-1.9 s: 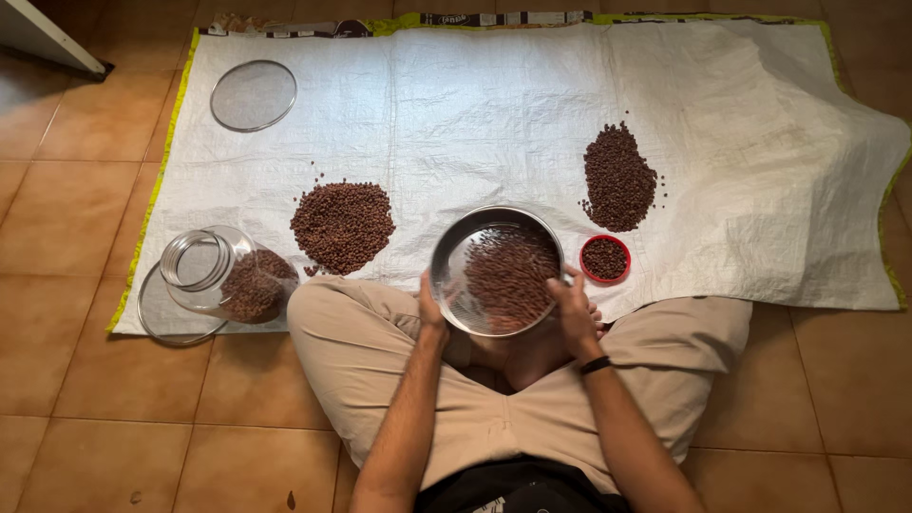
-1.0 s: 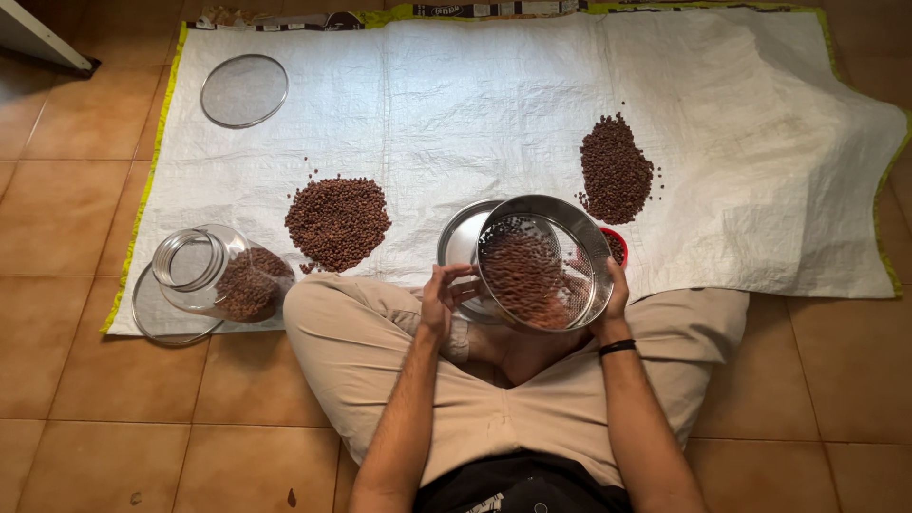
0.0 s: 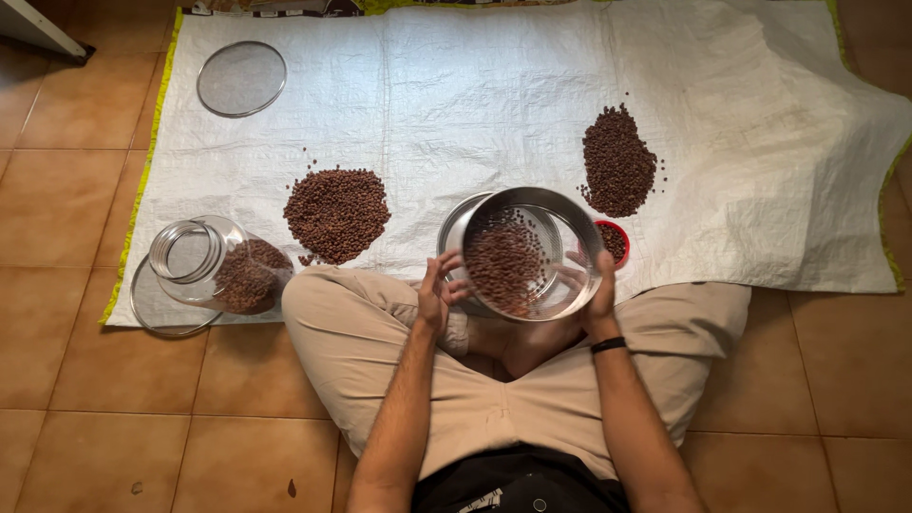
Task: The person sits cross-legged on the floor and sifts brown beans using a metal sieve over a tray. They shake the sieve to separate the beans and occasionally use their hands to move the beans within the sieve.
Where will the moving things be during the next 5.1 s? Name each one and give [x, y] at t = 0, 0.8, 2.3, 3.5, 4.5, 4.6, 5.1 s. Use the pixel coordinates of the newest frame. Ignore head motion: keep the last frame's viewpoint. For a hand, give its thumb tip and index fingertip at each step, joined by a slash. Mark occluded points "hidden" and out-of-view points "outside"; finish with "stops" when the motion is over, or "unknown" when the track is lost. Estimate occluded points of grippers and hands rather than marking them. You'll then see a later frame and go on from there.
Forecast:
round metal sieve with beans: [532, 254] [525, 253] [508, 250] stops
left hand: [428, 259]/[457, 251] [433, 263]/[451, 249] [456, 268]/[444, 250] [458, 266]/[444, 247] [458, 273]/[441, 240] [457, 265]/[442, 243] [453, 271]/[440, 240]
right hand: [608, 253]/[584, 241] [591, 255]/[581, 242] [568, 263]/[568, 251] [570, 270]/[571, 262] [577, 269]/[576, 254] [568, 275]/[578, 263] [571, 272]/[573, 257]

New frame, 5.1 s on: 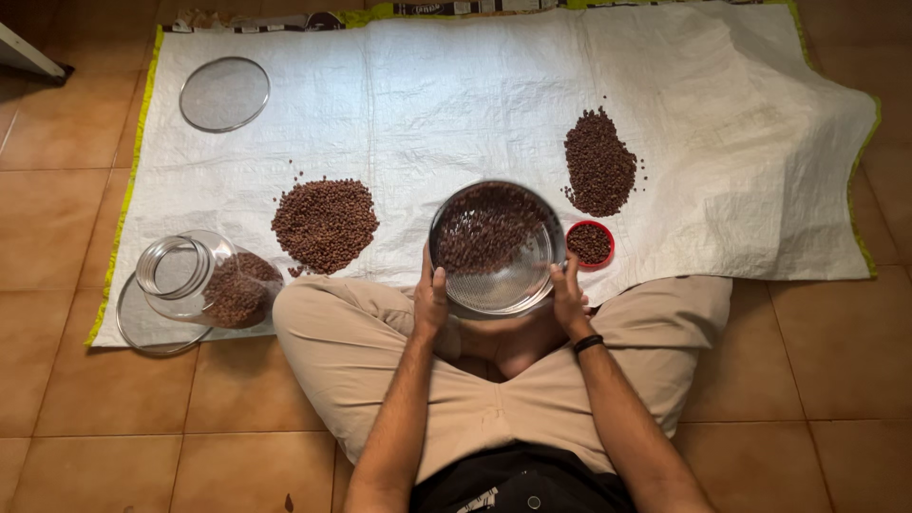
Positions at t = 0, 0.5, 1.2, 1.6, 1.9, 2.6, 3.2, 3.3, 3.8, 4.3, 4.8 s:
round metal sieve with beans: [497, 248] [500, 241] [494, 252] [505, 246] [497, 253] [486, 253] [489, 255] [513, 248] [540, 225] [548, 231] [509, 254]
left hand: [439, 271]/[425, 241] [439, 273]/[423, 239] [443, 265]/[427, 246] [447, 277]/[427, 242] [446, 269]/[428, 246] [419, 267]/[425, 253] [418, 267]/[421, 258] [445, 273]/[446, 257] [383, 235]/[372, 214] [364, 226]/[365, 214] [411, 210]/[410, 206]
right hand: [556, 267]/[557, 252] [559, 267]/[559, 249] [549, 268]/[553, 255] [561, 269]/[563, 247] [551, 268]/[555, 256] [539, 274]/[549, 248] [538, 274]/[551, 251] [568, 263]/[565, 249] [585, 261]/[588, 236] [589, 265]/[596, 240] [556, 273]/[563, 249]

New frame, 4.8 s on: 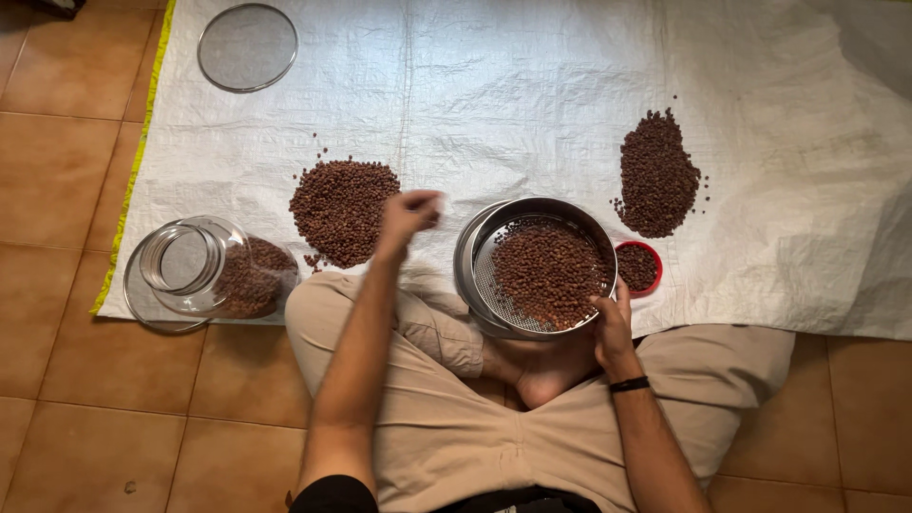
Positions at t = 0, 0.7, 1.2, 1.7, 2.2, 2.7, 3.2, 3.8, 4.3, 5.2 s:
round metal sieve with beans: [543, 266] [604, 242] [652, 252] [654, 240] [586, 257] [545, 262] [537, 255] [560, 259] stops
round steel tray: [520, 266] [518, 263] [431, 163] [480, 238] [529, 280] [529, 272] stops
left hand: [439, 204]/[439, 198] [468, 246]/[450, 233] [364, 192]/[351, 187] [419, 220]/[411, 215] [459, 242]/[462, 233] [485, 272]/[473, 240] [450, 255]/[462, 239] [457, 263]/[474, 245] stops
right hand: [594, 298]/[605, 270] [651, 294]/[661, 265] [691, 308]/[702, 280] [692, 302]/[703, 270] [632, 311]/[649, 280] [604, 274]/[605, 255] [597, 274]/[599, 255] [621, 272]/[616, 254] [624, 271]/[604, 256] [614, 280]/[621, 256]

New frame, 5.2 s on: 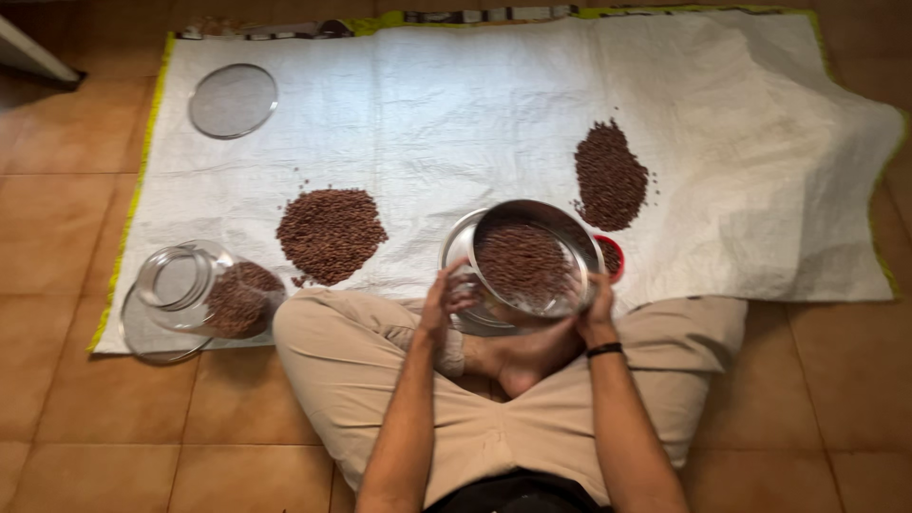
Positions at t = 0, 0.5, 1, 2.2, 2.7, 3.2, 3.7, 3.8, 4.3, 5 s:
round metal sieve with beans: [534, 261] [549, 262] [539, 260] [495, 261] [491, 263] [506, 257] [516, 247] [514, 252] [514, 249] [512, 260]
left hand: [438, 271]/[461, 260] [454, 269]/[474, 256] [444, 267]/[465, 258] [424, 261]/[439, 248] [418, 263]/[430, 252] [427, 262]/[439, 253] [453, 269]/[445, 250] [454, 265]/[445, 251] stops
right hand: [584, 277]/[589, 258] [601, 271]/[597, 257] [591, 269]/[591, 254] [541, 294]/[561, 265] [541, 295]/[558, 267] [553, 281]/[566, 262] [571, 276]/[576, 248] [567, 274]/[575, 251] [571, 278]/[576, 254] [567, 278]/[568, 264]

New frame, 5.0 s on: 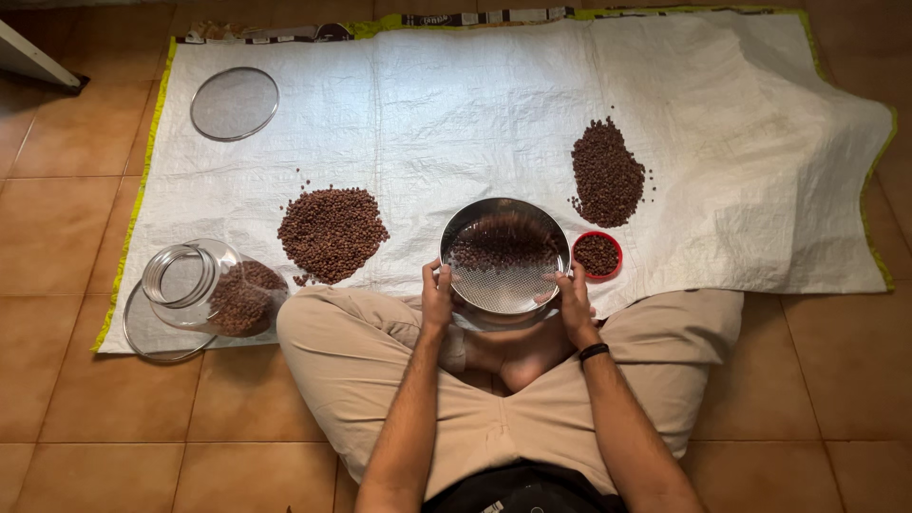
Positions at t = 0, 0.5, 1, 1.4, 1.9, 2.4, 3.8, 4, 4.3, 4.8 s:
round metal sieve with beans: [504, 258] [503, 265] [497, 257] [507, 247] [529, 252] [520, 253] [513, 254] [503, 254] [538, 257] [543, 256]
left hand: [444, 266]/[441, 257] [444, 272]/[443, 263] [438, 267]/[438, 257] [438, 272]/[435, 251] [467, 277]/[458, 261] [445, 272]/[457, 264] [437, 264]/[456, 263] [430, 265]/[452, 260] [448, 268]/[470, 265] [452, 267]/[478, 267]
right hand: [560, 272]/[560, 259] [556, 278]/[560, 261] [552, 272]/[559, 254] [563, 276]/[568, 253] [587, 263]/[586, 251] [579, 262]/[578, 244] [573, 265]/[573, 244] [567, 265]/[567, 246] [604, 257]/[580, 247] [613, 254]/[586, 242]

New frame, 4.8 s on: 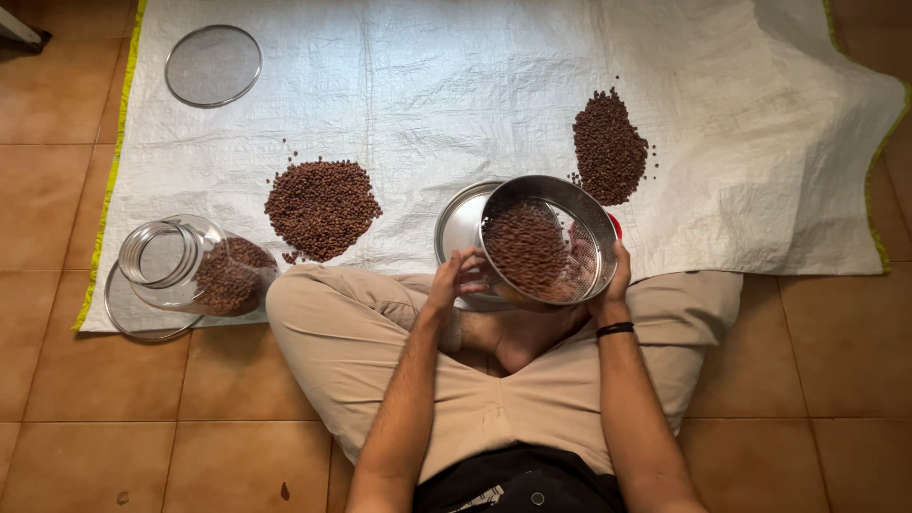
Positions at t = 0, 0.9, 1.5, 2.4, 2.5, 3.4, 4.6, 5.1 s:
round metal sieve with beans: [547, 241] [499, 242] [510, 241] [504, 243] [492, 242] [531, 242] [500, 242] [514, 244]
left hand: [452, 250]/[479, 250] [422, 248]/[443, 244] [433, 249]/[458, 242] [427, 248]/[448, 240] [421, 246]/[451, 240] [442, 252]/[465, 243] [428, 248]/[446, 239] [457, 251]/[453, 242]
right hand: [620, 241]/[592, 227] [564, 248]/[562, 233] [580, 245]/[575, 230] [569, 251]/[569, 237] [557, 258]/[561, 241] [603, 245]/[591, 240] [563, 260]/[568, 243] [583, 251]/[577, 242]

